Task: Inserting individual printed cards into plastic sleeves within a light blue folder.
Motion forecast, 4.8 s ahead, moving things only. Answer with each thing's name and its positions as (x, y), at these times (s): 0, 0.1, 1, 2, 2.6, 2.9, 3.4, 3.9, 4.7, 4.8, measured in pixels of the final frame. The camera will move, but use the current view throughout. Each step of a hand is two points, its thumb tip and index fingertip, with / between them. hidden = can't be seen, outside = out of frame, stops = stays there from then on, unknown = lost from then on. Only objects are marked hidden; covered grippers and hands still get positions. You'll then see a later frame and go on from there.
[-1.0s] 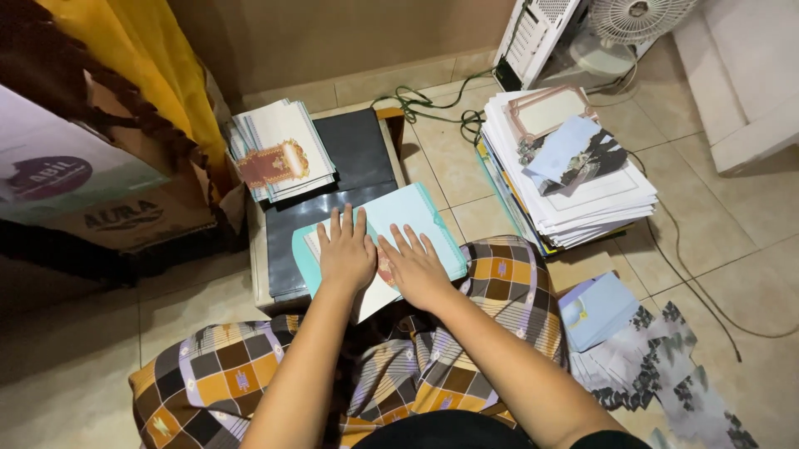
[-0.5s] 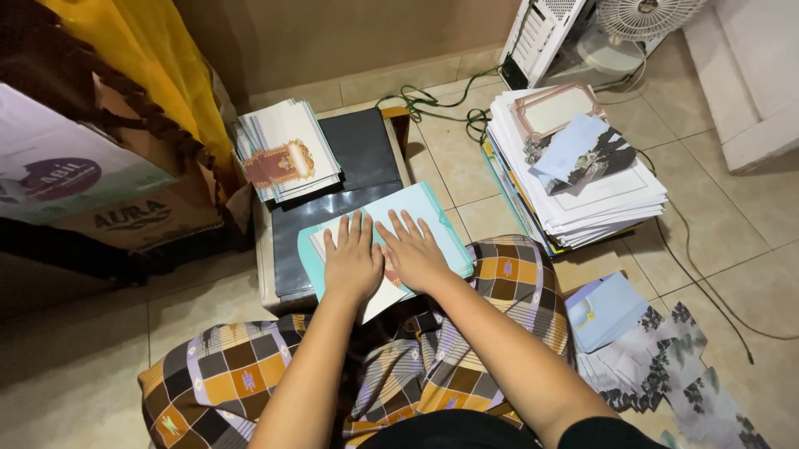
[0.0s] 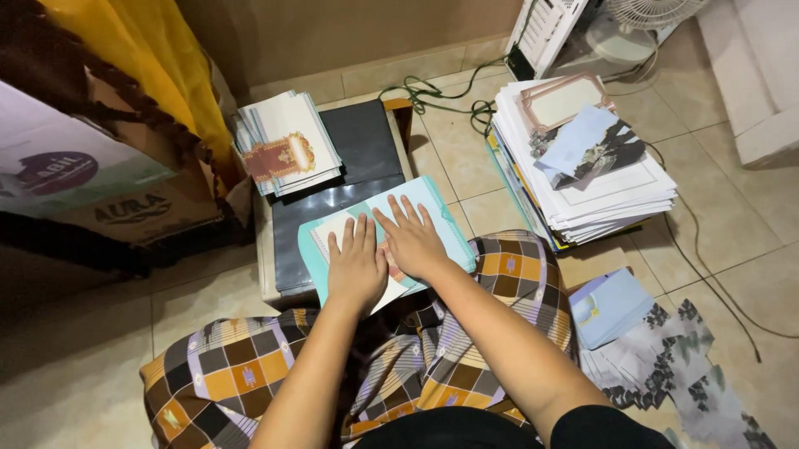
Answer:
left hand: (380, 252)/(371, 223) (380, 249)/(370, 219) (377, 245)/(367, 216) (375, 238)/(368, 210) (378, 241)/(375, 220) (377, 241)/(375, 220) (380, 241)/(377, 224) (377, 231)/(370, 205) (382, 254)/(373, 224) (382, 253)/(373, 223)
right hand: (389, 234)/(374, 211) (390, 237)/(376, 215) (391, 241)/(376, 219) (392, 248)/(380, 227) (391, 247)/(379, 226) (392, 246)/(380, 225) (392, 246)/(380, 226) (402, 258)/(387, 236) (390, 234)/(375, 214) (390, 235)/(376, 213)

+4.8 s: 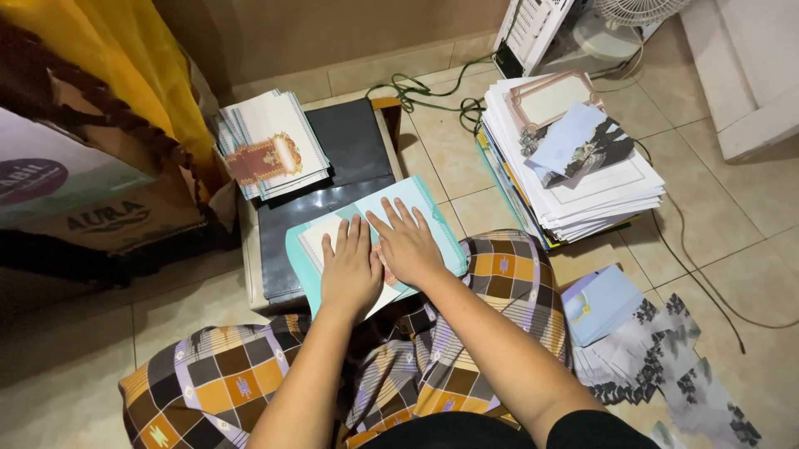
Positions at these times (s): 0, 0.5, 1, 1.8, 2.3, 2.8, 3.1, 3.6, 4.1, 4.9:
left hand: (375, 255)/(365, 224) (375, 255)/(365, 224) (376, 254)/(366, 224) (376, 254)/(366, 223) (377, 254)/(367, 223) (376, 250)/(367, 221) (371, 233)/(362, 207) (376, 250)/(366, 225) (377, 254)/(368, 228) (380, 249)/(363, 222)

